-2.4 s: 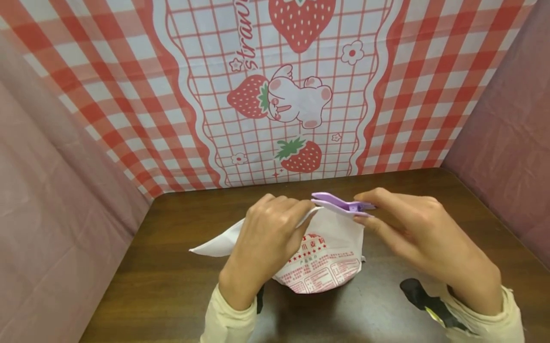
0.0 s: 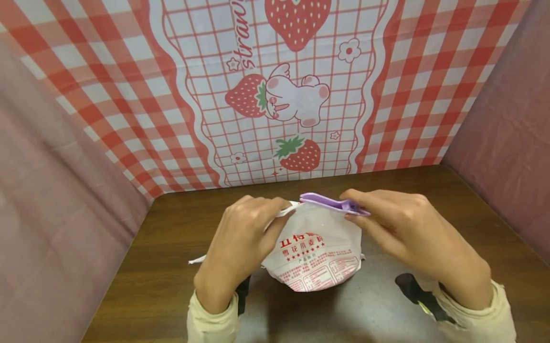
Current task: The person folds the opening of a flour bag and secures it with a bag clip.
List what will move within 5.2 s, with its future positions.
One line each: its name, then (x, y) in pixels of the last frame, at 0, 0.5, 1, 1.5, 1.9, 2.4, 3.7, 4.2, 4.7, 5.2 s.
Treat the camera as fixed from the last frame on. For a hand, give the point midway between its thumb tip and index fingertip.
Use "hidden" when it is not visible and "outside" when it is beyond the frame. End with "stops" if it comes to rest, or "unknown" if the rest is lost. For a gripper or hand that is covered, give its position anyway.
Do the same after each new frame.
purple bag clip: (333, 204) (350, 201) (350, 197) (360, 201) (347, 202) (339, 213) (332, 213) (332, 211) (333, 208) (339, 199)
left hand: (297, 213) (303, 217) (306, 221) (300, 226) (304, 223) (305, 230) (308, 227) (310, 232) (310, 238) (302, 237)
right hand: (352, 210) (369, 209) (366, 204) (376, 208) (365, 209) (361, 215) (350, 218) (348, 215) (346, 212) (355, 204)

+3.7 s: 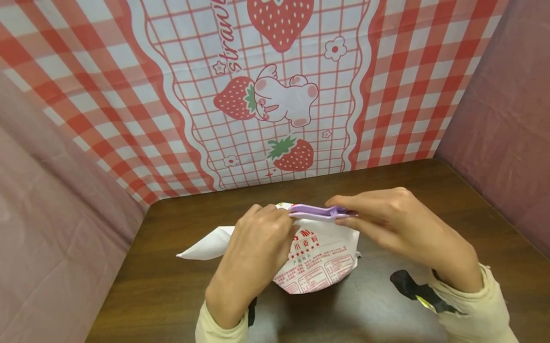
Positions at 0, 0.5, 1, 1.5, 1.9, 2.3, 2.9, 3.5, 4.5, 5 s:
purple bag clip: (321, 212) (319, 211) (320, 207) (325, 199) (329, 197) (333, 206) (327, 199) (312, 206) (307, 210) (308, 213)
left hand: (298, 228) (301, 232) (301, 238) (293, 237) (295, 236) (298, 225) (299, 220) (297, 222) (282, 225) (284, 218)
right hand: (338, 217) (335, 214) (333, 211) (341, 203) (348, 201) (355, 207) (347, 202) (332, 209) (326, 215) (329, 221)

